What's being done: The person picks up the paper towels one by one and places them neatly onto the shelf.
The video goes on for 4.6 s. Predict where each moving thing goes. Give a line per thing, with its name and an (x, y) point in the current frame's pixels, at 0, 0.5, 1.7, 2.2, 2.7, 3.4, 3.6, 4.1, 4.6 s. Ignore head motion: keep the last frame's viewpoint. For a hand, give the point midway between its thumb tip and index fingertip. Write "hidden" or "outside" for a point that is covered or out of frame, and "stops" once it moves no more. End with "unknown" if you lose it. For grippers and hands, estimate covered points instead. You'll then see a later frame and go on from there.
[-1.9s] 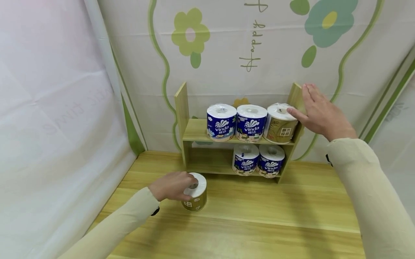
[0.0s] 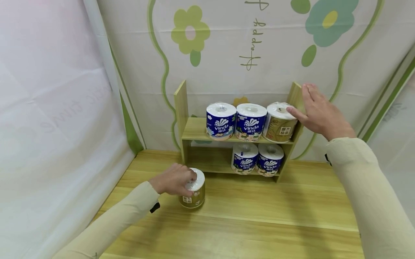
gold-wrapped paper roll: (192, 189) (195, 178) (213, 160) (216, 160) (218, 158) stops
left hand: (189, 191) (193, 182) (214, 166) (217, 166) (221, 163) (224, 161) stops

